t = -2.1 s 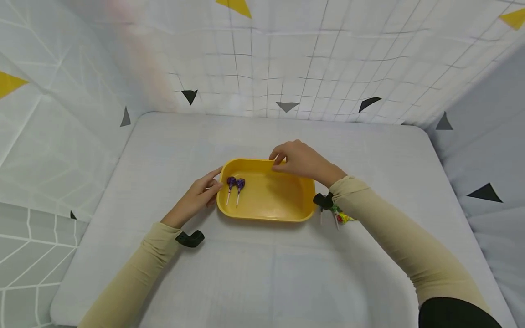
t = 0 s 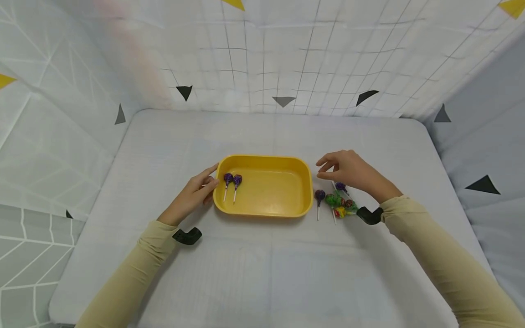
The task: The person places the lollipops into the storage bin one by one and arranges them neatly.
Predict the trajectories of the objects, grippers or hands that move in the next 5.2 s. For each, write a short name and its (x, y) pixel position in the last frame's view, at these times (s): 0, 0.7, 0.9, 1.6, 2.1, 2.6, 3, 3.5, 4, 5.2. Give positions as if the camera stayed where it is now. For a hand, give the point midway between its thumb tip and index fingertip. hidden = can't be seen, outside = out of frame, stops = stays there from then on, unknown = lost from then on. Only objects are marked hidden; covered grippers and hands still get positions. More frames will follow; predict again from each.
purple lollipop: (319, 198) (319, 198) (319, 198) (319, 198) (318, 197) (319, 197) (320, 196) (322, 193) (325, 187) (315, 176)
right hand: (323, 172) (327, 188) (327, 190) (324, 195) (324, 196) (324, 195) (324, 196) (326, 192) (328, 187) (319, 175)

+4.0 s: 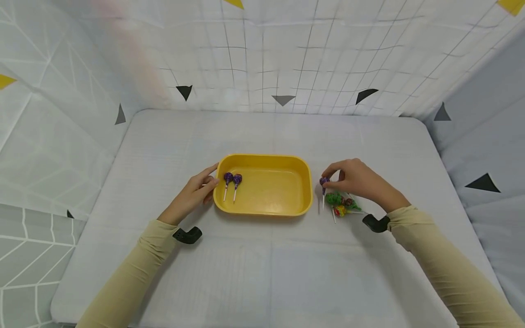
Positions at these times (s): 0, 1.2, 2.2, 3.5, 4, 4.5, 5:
purple lollipop: (324, 185) (314, 173) (294, 173) (273, 174) (264, 176) (258, 177) (253, 179)
right hand: (328, 185) (319, 173) (298, 173) (277, 175) (269, 176) (262, 177) (257, 179)

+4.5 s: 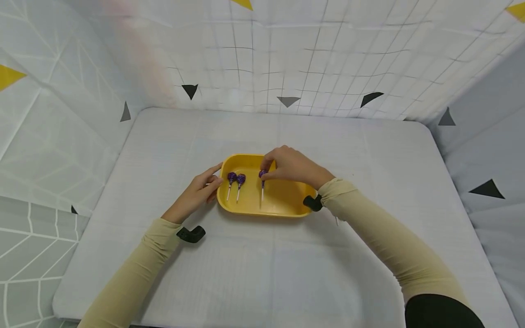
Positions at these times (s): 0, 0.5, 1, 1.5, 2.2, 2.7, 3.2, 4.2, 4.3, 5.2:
purple lollipop: (262, 178) (258, 180) (253, 182) stops
right hand: (267, 178) (262, 179) (257, 180) (254, 181) (252, 181) (253, 181) (256, 182) (270, 172) (272, 171) (308, 168)

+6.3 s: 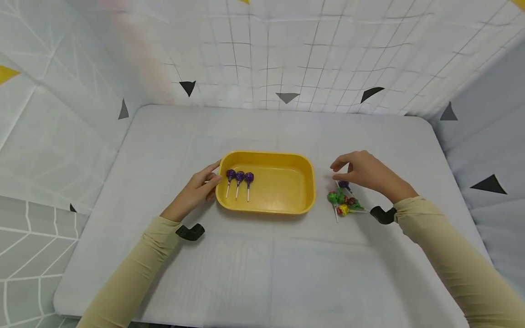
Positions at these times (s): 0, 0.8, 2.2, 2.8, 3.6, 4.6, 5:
purple lollipop: (345, 186) (344, 184) (344, 178) (341, 174) (331, 170) (310, 170) (300, 170)
right hand: (338, 176) (346, 185) (347, 177) (345, 173) (333, 169) (313, 169) (303, 171)

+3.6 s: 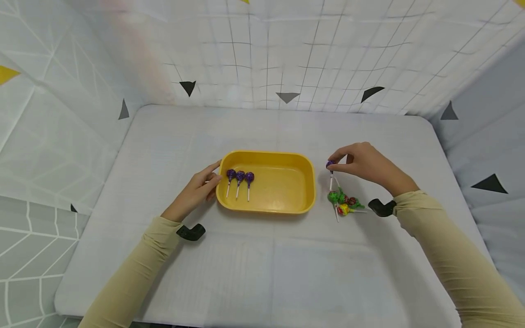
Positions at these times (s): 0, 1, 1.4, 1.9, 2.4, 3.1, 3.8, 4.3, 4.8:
purple lollipop: (331, 169) (310, 170) (300, 170) (291, 172) (284, 174) (275, 176) (267, 176) (263, 180) (259, 182)
right hand: (334, 169) (313, 169) (303, 170) (294, 173) (288, 174) (279, 175) (270, 176) (265, 179) (261, 179)

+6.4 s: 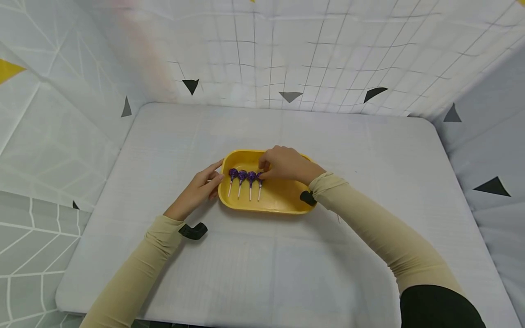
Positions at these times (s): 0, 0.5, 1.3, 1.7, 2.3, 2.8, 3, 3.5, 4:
right hand: (266, 176) (270, 171) (294, 160) (312, 162) (335, 180) (346, 200) (350, 204) (351, 213) (348, 215)

